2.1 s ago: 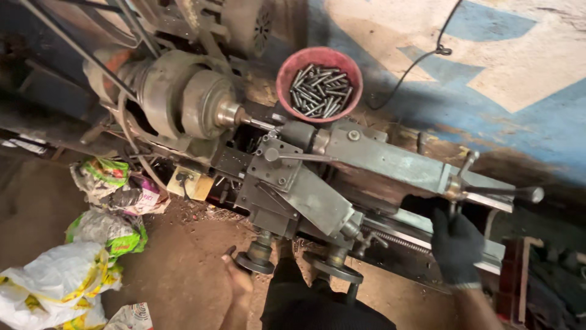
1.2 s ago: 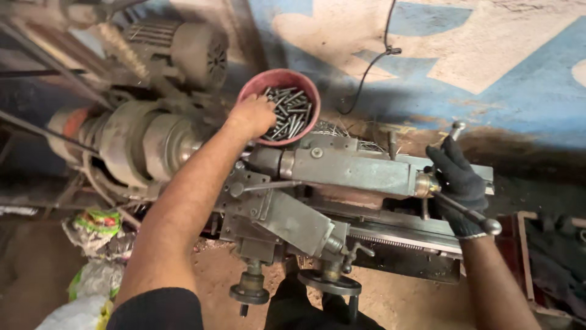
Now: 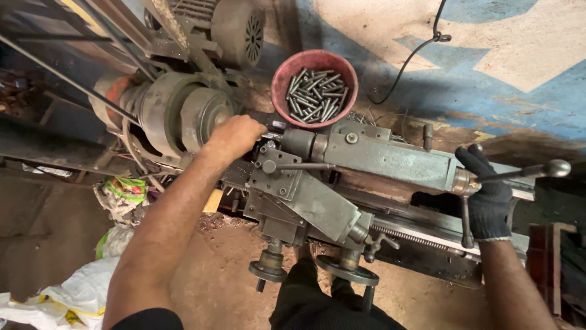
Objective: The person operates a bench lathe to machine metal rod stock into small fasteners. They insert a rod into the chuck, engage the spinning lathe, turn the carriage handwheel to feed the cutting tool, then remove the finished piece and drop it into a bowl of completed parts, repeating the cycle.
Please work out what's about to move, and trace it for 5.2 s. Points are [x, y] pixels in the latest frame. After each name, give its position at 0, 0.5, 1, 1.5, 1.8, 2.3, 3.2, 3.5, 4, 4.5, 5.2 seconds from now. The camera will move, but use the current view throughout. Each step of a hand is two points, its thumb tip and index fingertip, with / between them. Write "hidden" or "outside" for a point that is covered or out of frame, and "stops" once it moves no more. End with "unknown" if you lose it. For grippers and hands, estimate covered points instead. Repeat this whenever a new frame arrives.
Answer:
left hand: [256, 137]/[259, 136] [256, 137]/[260, 136] [230, 201]/[225, 192] [276, 273]/[272, 275] [279, 264]/[271, 256] [271, 275]/[270, 265] [232, 261]/[252, 266] [238, 256]/[259, 254] [228, 193]/[221, 192] [296, 86]/[292, 86] [265, 74]/[268, 76]
right hand: [458, 174]/[462, 153] [500, 226]/[494, 212] [538, 175]/[534, 162] [531, 118]/[530, 119] [535, 118]/[533, 115] [533, 125]/[532, 119] [458, 202]/[471, 201] [451, 195]/[462, 210] [486, 155]/[511, 127] [495, 161]/[515, 129] [473, 159]/[494, 133]

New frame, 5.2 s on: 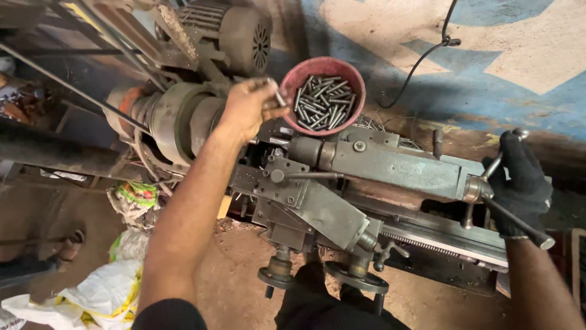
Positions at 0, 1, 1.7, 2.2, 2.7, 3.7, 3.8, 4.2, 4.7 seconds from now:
short steel rod: [277, 95] [277, 141] [278, 142] [267, 138] stops
left hand: [272, 82]/[275, 83] [265, 143]/[270, 141] [268, 141]/[270, 141] [260, 160]/[257, 148] [260, 253]/[274, 262] [272, 275]/[280, 269] [280, 277]/[281, 268] [299, 281]/[257, 263] [252, 273]/[256, 265]
right hand: [485, 165]/[508, 139] [473, 188]/[478, 171] [489, 196]/[496, 166] [530, 244]/[558, 225] [542, 132]/[546, 132] [538, 131]/[537, 135] [540, 130]/[537, 136] [540, 127]/[540, 130] [539, 161]/[559, 142]

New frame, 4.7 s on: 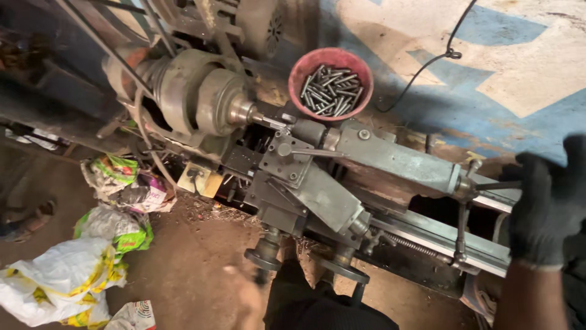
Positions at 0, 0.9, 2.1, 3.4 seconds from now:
short steel rod: hidden hidden [284, 111] [270, 124]
left hand: [235, 256]/[238, 250] [277, 125]/[272, 109] [288, 113]/[290, 107] [231, 184]/[226, 174]
right hand: [523, 165]/[541, 151] [494, 166]/[520, 144] [460, 187]/[494, 171] [529, 192]/[527, 182]

